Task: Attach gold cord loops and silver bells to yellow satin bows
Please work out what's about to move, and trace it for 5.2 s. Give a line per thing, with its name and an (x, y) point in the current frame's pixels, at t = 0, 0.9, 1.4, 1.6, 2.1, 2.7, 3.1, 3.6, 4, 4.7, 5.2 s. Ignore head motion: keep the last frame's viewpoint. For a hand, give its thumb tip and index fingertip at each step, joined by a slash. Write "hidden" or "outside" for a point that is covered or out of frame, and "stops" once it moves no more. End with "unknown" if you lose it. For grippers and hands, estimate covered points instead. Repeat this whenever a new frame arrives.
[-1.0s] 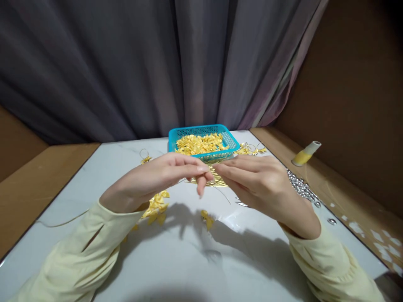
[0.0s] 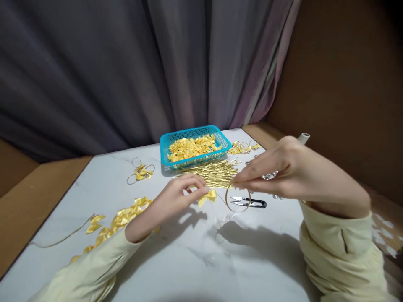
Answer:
yellow satin bow with silver bell: (207, 196) (214, 191) (218, 194) (218, 195) (219, 193) (216, 195) (215, 195) (218, 196) (216, 197) (217, 202) (218, 201)
gold cord loop: (238, 198) (221, 203) (229, 204) (228, 203) (228, 201) (224, 201) (224, 202) (229, 204) stops
left hand: (211, 189)/(207, 199) (213, 186)/(217, 189) (213, 199)/(219, 197) (213, 200)/(220, 193) (214, 198)/(219, 196) (212, 196)/(216, 197) (210, 196)/(217, 195) (216, 199)/(220, 197) (220, 204)/(224, 194) (217, 199)/(221, 205) (218, 195)/(222, 195)
right hand: (237, 182)/(238, 188) (229, 191)/(223, 204) (231, 190)/(230, 205) (231, 191)/(227, 204) (232, 190)/(229, 202) (226, 191)/(223, 198) (225, 193)/(222, 197) (231, 194)/(227, 203) (231, 194)/(229, 205) (233, 197)/(228, 208) (234, 198)/(229, 207)

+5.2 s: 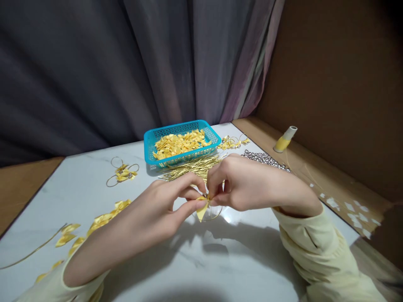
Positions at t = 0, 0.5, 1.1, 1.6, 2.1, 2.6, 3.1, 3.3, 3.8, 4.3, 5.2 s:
yellow satin bow with silver bell: (203, 206) (205, 203) (207, 208) (205, 206) (206, 201) (195, 183) (196, 189) (194, 185) (196, 175) (198, 181) (203, 193)
gold cord loop: (212, 209) (207, 210) (209, 213) (205, 217) (207, 211) (201, 190) (200, 195) (198, 190) (200, 182) (203, 188) (205, 202)
left hand: (203, 199)/(207, 198) (200, 201)/(204, 202) (200, 207)/(205, 208) (201, 209)/(208, 204) (200, 202)/(205, 200) (195, 184)/(190, 183) (195, 189)/(196, 188) (193, 184)/(189, 183) (196, 177)/(190, 177) (199, 184)/(192, 185) (204, 196)/(203, 197)
right hand: (220, 200)/(215, 211) (215, 199)/(210, 193) (222, 206)/(209, 202) (209, 209)/(205, 196) (218, 207)/(206, 193) (210, 193)/(203, 172) (210, 194)/(205, 176) (203, 189)/(206, 170) (214, 178)/(213, 167) (212, 173)/(213, 166) (208, 192)/(214, 182)

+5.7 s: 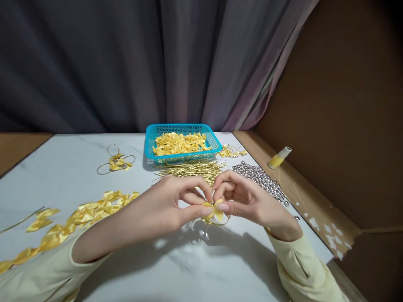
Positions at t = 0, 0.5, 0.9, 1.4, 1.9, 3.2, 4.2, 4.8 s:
left hand: (214, 210)/(211, 207) (214, 213)/(209, 207) (214, 212)/(210, 205) (213, 213)/(212, 205) (211, 214)/(215, 206) (208, 217)/(206, 225) (218, 206)/(216, 207) (219, 203)/(209, 200)
right hand: (218, 210)/(217, 193) (219, 211)/(219, 187) (219, 210)/(224, 188) (217, 214)/(223, 192) (219, 212)/(224, 192) (220, 217)/(221, 197) (221, 218)/(229, 191) (224, 208)/(226, 185)

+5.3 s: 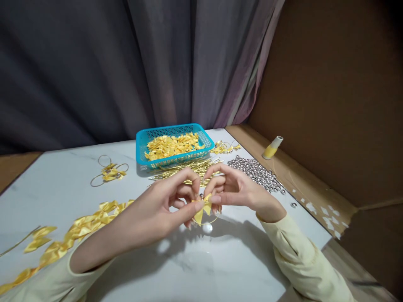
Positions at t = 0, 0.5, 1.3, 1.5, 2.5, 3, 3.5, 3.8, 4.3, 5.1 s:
yellow satin bow with silver bell: (202, 207) (195, 192) (189, 198) (188, 199) (199, 224) (200, 239) (202, 237) (200, 234) (202, 230) (196, 201)
gold cord loop: (207, 213) (202, 198) (195, 202) (194, 204) (203, 235) (202, 251) (197, 256) (193, 258) (194, 253) (193, 212)
left hand: (206, 202)/(197, 200) (195, 186)/(183, 185) (187, 192)/(177, 195) (185, 194)/(175, 197) (194, 223)/(196, 233) (199, 237)/(213, 243) (200, 239)/(214, 244) (196, 233)/(208, 242) (196, 229)/(204, 240) (194, 195)/(199, 200)
right hand: (213, 203)/(208, 181) (210, 220)/(196, 209) (190, 210)/(191, 213) (197, 207)/(196, 210) (218, 168)/(219, 185) (219, 172)/(222, 191) (223, 173)/(227, 193) (234, 178)/(236, 194) (262, 210)/(257, 223) (242, 262)/(236, 255)

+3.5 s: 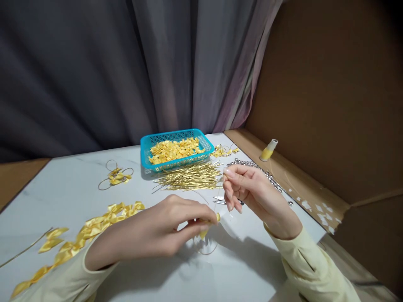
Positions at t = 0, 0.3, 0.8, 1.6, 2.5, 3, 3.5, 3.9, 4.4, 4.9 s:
yellow satin bow with silver bell: (208, 226) (207, 222) (208, 219) (202, 195) (206, 196) (214, 199) (218, 202) stops
gold cord loop: (205, 241) (202, 241) (202, 236) (200, 204) (208, 200) (212, 203) stops
left hand: (206, 227)/(218, 231) (203, 221)/(213, 229) (203, 218)/(210, 226) (200, 190)/(204, 194) (207, 190)/(208, 187) (213, 194)/(215, 193) (215, 195)/(217, 193) (216, 195)/(220, 192) (217, 196)/(221, 194) (218, 197)/(220, 196)
right hand: (225, 170)/(228, 187) (234, 175)/(236, 189) (258, 201)/(254, 212) (243, 249)/(237, 237) (228, 220)/(227, 211) (227, 219)/(224, 224) (232, 216)/(226, 213) (232, 217)/(224, 223) (232, 220)/(226, 224) (233, 220)/(228, 225)

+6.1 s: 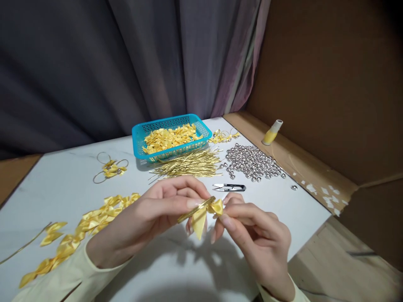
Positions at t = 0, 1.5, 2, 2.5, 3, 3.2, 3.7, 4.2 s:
yellow satin bow with silver bell: (205, 213) (210, 216) (211, 216) (213, 214) (210, 224) (211, 224) (209, 220) (202, 210)
gold cord loop: (195, 211) (205, 219) (205, 219) (209, 223) (215, 239) (215, 242) (212, 238) (208, 224)
left hand: (203, 200)/(209, 199) (209, 204)/(213, 208) (211, 206)/(214, 209) (211, 205)/(214, 207) (209, 215)/(213, 218) (209, 216)/(213, 218) (207, 217)/(211, 216) (202, 202)/(205, 205)
right hand: (224, 223)/(217, 225) (237, 215)/(223, 227) (230, 213)/(218, 224) (216, 212)/(221, 218) (216, 214)/(219, 227) (224, 219)/(217, 232) (216, 219)/(216, 217) (240, 225)/(234, 201)

